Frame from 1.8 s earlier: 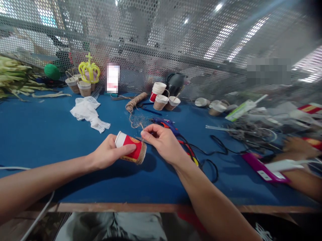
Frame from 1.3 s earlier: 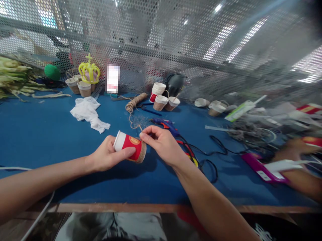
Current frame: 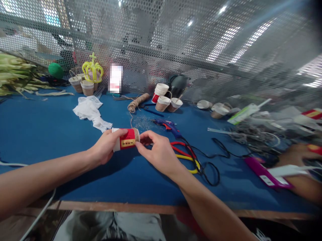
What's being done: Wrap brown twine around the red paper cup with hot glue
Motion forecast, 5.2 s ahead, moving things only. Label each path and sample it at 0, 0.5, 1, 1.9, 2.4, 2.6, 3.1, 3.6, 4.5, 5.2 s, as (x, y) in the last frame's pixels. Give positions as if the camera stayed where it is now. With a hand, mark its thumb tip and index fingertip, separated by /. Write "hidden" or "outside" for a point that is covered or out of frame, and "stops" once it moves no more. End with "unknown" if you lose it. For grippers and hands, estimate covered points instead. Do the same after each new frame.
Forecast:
red paper cup: (126, 139) (126, 137) (129, 138) (132, 147) (131, 143) (131, 143) (130, 141) stops
blue hot glue gun: (169, 126) (169, 126) (169, 126) (169, 126) (169, 126) (167, 123) (170, 120) (170, 140) (168, 143) (167, 144)
left hand: (166, 132)/(168, 136) (166, 132)/(169, 135) (170, 133)/(172, 138) (171, 142)/(164, 151) (170, 142)/(160, 151) (170, 142)/(163, 152) (169, 141)/(160, 149) (168, 136)/(163, 143) (167, 136)/(165, 143) (167, 136)/(166, 141)
right hand: (172, 145)/(173, 144) (173, 141)/(174, 142) (178, 140)/(180, 144) (176, 139)/(164, 142) (211, 118)/(210, 121) (203, 125)/(204, 123) (197, 132)/(197, 134) (196, 149)/(211, 162) (196, 151)/(211, 165) (195, 153)/(209, 163)

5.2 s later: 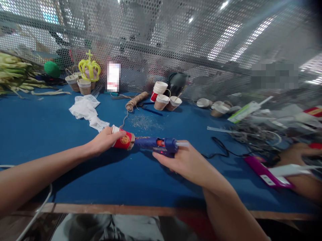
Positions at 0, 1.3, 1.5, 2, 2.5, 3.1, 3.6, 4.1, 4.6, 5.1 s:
left hand: (162, 135)/(162, 141) (163, 138)/(157, 147) (164, 139)/(156, 147) (163, 139)/(156, 148) (164, 138)/(162, 146) (164, 137)/(163, 145) (164, 137)/(167, 146) (164, 140)/(162, 148) (164, 143)/(158, 151) (164, 143)/(154, 151)

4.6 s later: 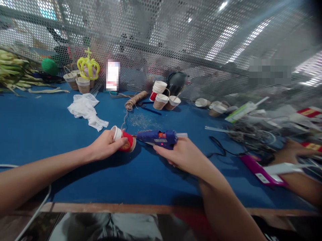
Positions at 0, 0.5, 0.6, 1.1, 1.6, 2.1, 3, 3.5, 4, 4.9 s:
blue hot glue gun: (160, 138) (160, 138) (161, 138) (162, 140) (162, 143) (162, 144) (160, 137) (158, 137) (159, 137) (175, 121)
left hand: (163, 141)/(157, 150) (163, 141)/(153, 149) (162, 141)/(155, 149) (162, 139)/(160, 148) (163, 139)/(165, 146) (163, 137)/(166, 145) (163, 142)/(152, 149) (163, 143)/(151, 149) (162, 142)/(151, 149) (161, 138)/(153, 147)
right hand: (189, 147)/(204, 159) (189, 147)/(204, 159) (189, 147)/(204, 159) (190, 149)/(204, 159) (192, 152)/(207, 162) (192, 153)/(207, 163) (190, 147)/(204, 159) (188, 146)/(197, 157) (189, 148)/(201, 159) (200, 132)/(203, 134)

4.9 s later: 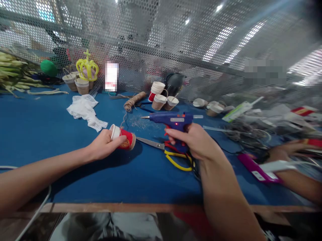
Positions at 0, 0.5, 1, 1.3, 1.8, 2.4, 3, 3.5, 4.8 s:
red paper cup: (124, 139) (122, 140) (124, 145) (125, 146) (129, 149) (130, 147) (130, 147) (129, 147) (124, 137)
blue hot glue gun: (174, 121) (160, 120) (164, 123) stops
brown twine strand: (124, 121) (120, 120) (124, 124) (145, 125) (145, 126) (144, 127) (142, 126) (139, 127) (129, 122)
left hand: (161, 139)/(153, 147) (162, 142)/(154, 152) (166, 151)/(158, 161) (167, 148)/(161, 155) (169, 153)/(164, 157) (169, 156)/(169, 160) (168, 159)/(165, 165) (168, 157)/(164, 164) (166, 141)/(166, 142)
right hand: (199, 132)/(202, 134) (195, 124)/(201, 130) (157, 136)/(156, 139) (177, 127)/(174, 130) (176, 130)/(174, 132) (175, 133)/(173, 135) (173, 137)/(171, 140) (171, 138)/(169, 142) (172, 145)/(176, 148)

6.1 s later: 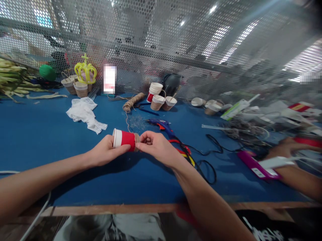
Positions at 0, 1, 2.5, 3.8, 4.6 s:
red paper cup: (126, 141) (125, 149) (126, 159) (123, 144) (124, 145)
blue hot glue gun: (163, 125) (163, 125) (163, 125) (166, 132) (162, 145)
brown twine strand: (129, 127) (120, 128) (117, 145) (109, 127) (112, 127)
left hand: (166, 147)/(168, 150) (165, 145)/(153, 153) (169, 159)/(162, 165) (163, 140)/(156, 150) (163, 139)/(159, 148)
right hand: (170, 146)/(175, 146) (168, 137)/(155, 141) (112, 134)/(114, 139) (192, 144)/(195, 148) (189, 154)/(201, 165)

